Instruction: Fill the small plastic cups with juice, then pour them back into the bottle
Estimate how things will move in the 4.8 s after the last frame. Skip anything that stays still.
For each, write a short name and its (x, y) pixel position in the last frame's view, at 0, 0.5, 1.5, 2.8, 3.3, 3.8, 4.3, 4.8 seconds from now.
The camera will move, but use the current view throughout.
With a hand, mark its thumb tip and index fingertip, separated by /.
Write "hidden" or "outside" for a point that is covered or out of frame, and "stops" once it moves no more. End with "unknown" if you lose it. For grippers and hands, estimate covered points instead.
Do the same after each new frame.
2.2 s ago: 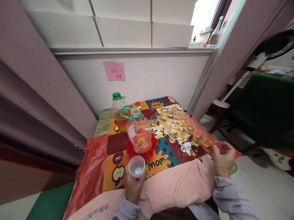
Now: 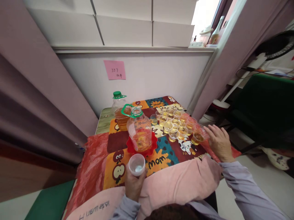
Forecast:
small clear plastic cup: (197, 137) (197, 137) (197, 138) (161, 108) (149, 106) stops

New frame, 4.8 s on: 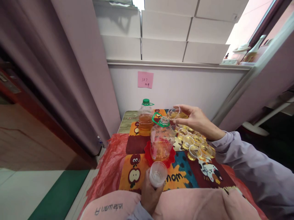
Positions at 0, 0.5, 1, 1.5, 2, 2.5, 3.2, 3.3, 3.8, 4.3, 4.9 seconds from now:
small clear plastic cup: (177, 115) (177, 115) (177, 114) (176, 113) (175, 113) (170, 114) (177, 155) (175, 161) (161, 172) hidden hidden
right hand: (172, 122)/(172, 109) (172, 121)/(171, 108) (172, 121)/(170, 107) (173, 120)/(169, 105) (174, 117)/(166, 105) (173, 114)/(159, 109) (174, 158)/(182, 138) (168, 168)/(174, 148) (157, 186)/(161, 157) (209, 155)/(215, 151) (204, 153)/(207, 146)

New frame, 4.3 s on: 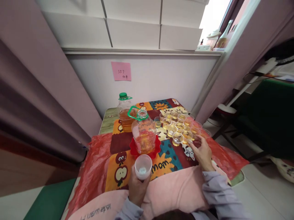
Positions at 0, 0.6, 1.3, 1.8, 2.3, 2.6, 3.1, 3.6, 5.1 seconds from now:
small clear plastic cup: (187, 137) (189, 136) (192, 139) (188, 136) (187, 136) (186, 136) (179, 140) (142, 170) hidden
small clear plastic cup: (177, 139) (177, 139) (177, 139) (177, 139) (177, 139) (177, 139) (177, 139) (177, 139) (165, 111)
right hand: (189, 140)/(194, 135) (186, 139)/(188, 132) (190, 141)/(193, 132) (191, 139)/(186, 129) (191, 138)/(182, 129) (189, 138)/(179, 131) (178, 142)/(184, 126) (142, 183)/(143, 155) (160, 114)/(162, 103)

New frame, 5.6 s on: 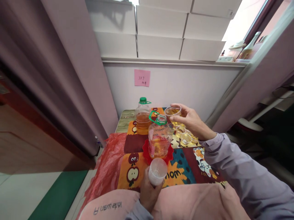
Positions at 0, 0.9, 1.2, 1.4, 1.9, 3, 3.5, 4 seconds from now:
small clear plastic cup: (173, 114) (173, 114) (173, 113) (173, 113) (172, 112) (170, 110) (165, 113) (181, 137)
right hand: (169, 118)/(169, 107) (169, 120)/(167, 106) (169, 120)/(167, 106) (169, 120)/(166, 105) (168, 119)/(164, 106) (170, 116)/(160, 103) (168, 114)/(154, 106) (174, 139)/(182, 122)

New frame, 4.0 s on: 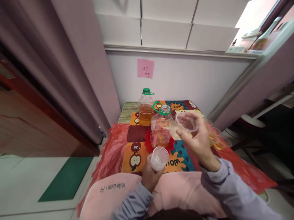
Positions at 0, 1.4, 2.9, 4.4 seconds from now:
small clear plastic cup: (222, 144) (221, 143) (223, 139) (191, 139)
right hand: (177, 127)/(185, 111) (216, 141)/(224, 140) (221, 140)/(223, 132) (189, 140)/(193, 127)

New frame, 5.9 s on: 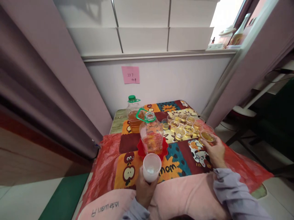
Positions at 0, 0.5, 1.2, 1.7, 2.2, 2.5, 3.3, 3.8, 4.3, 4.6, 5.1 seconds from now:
small clear plastic cup: (207, 139) (177, 114) (160, 112) (162, 110) (162, 110) (162, 109) (160, 108) (157, 110) (151, 111) (172, 133) (154, 163)
right hand: (201, 137)/(207, 135) (173, 117)/(173, 106) (156, 118)/(156, 106) (158, 116)/(157, 105) (159, 116)/(158, 103) (159, 115)/(156, 102) (159, 112)/(153, 101) (159, 111)/(147, 101) (155, 109)/(139, 108) (169, 137)/(179, 117) (153, 174)/(156, 148)

